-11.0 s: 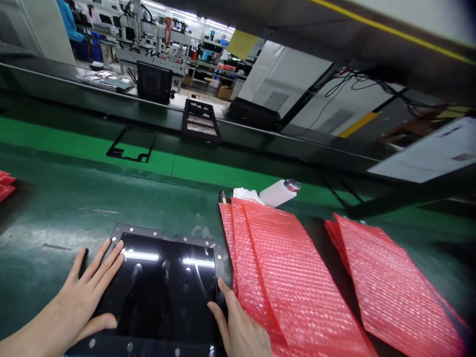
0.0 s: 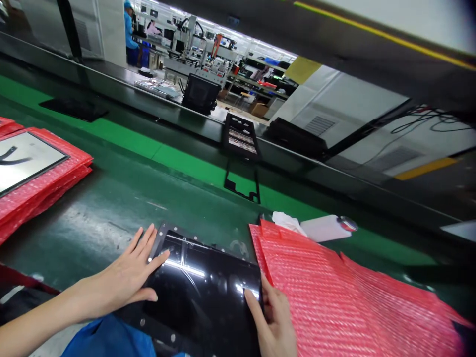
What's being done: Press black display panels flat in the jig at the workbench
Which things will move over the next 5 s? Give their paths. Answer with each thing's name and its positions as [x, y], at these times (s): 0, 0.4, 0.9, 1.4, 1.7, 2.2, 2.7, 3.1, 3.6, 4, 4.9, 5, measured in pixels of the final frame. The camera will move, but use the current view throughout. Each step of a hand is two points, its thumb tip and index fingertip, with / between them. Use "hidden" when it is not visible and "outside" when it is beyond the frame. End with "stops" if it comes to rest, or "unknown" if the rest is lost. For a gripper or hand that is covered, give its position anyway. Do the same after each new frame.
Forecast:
black glossy display panel: [205, 296] [195, 294] [189, 293] [191, 288] [188, 284] [188, 281] [194, 292] [195, 295] [206, 292] [211, 292] [218, 171] [218, 171]
thin black plastic frame: [242, 179] [242, 179] [242, 179] [242, 179] [242, 179] [242, 179] [242, 179] [242, 179] [242, 179] [242, 179] [173, 149] [174, 149]
left hand: [158, 290]/[172, 254] [157, 284]/[167, 254] [170, 261]/[172, 237] [165, 263]/[171, 235] [143, 287]/[161, 260] [156, 287]/[167, 256] [149, 323]/[156, 256] [150, 343]/[155, 254] [154, 328]/[161, 260] [164, 287]/[165, 254] [200, 157]/[195, 151] [190, 159]/[185, 152]
right hand: [250, 290]/[259, 273] [259, 288]/[253, 267] [260, 294]/[246, 263] [266, 324]/[250, 295] outside/[256, 294] [251, 336]/[253, 298] [227, 268]/[216, 248] [218, 258]/[207, 241] [223, 254]/[216, 238] [246, 255]/[238, 242] [267, 273]/[261, 262] [270, 275]/[263, 265]

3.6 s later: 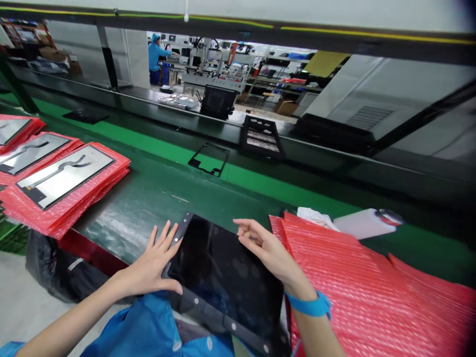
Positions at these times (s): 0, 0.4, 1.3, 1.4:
black glossy display panel: [227, 273] [231, 271] [236, 170] [236, 170]
thin black plastic frame: [209, 160] [209, 160] [192, 152] [192, 152]
left hand: [182, 289]/[186, 238] [189, 257]/[189, 235] [218, 158]/[213, 153] [209, 160]/[205, 154]
right hand: [240, 235]/[233, 223] [259, 232]/[254, 225] [288, 261]/[283, 253] [290, 262]/[284, 254]

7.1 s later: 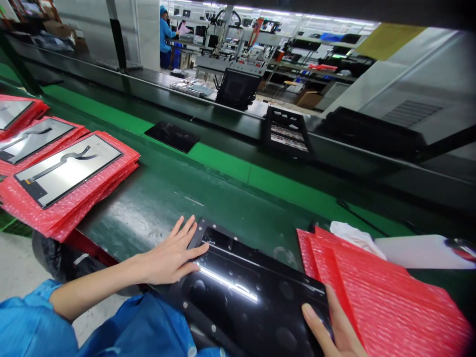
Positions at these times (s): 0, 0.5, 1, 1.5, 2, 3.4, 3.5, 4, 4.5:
black glossy display panel: [253, 296] [257, 299] [255, 304] [270, 294] [266, 283] [272, 318] [270, 318] [261, 319] [281, 330]
left hand: [197, 267]/[212, 244] [195, 284]/[210, 242] [194, 279]/[211, 244] [198, 269]/[209, 246] [206, 271]/[213, 243] [193, 289]/[200, 246] [194, 290]/[201, 247] [197, 290]/[202, 249] [200, 290]/[205, 258]

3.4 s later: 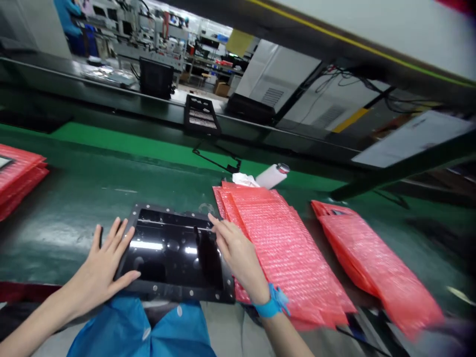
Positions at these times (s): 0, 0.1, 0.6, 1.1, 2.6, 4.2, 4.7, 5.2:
black glossy display panel: [171, 248] [170, 249] [166, 253] [168, 250] [149, 122] stops
thin black plastic frame: [217, 159] [217, 159] [217, 159] [217, 159] [181, 145] hidden hidden hidden
silver-backed panel on pink bubble wrap: [376, 266] [376, 266] hidden hidden [382, 256] [393, 255] [315, 266] [291, 266]
left hand: [137, 267]/[134, 227] [138, 268]/[134, 228] [139, 265]/[135, 228] [137, 263]/[139, 235] [202, 158]/[194, 152] unknown
right hand: [218, 233]/[208, 215] [210, 229]/[197, 210] [192, 217]/[179, 207] [196, 210]/[188, 198] [388, 283]/[401, 287] [402, 280]/[413, 274] [325, 308]/[324, 287] [289, 306]/[291, 278]

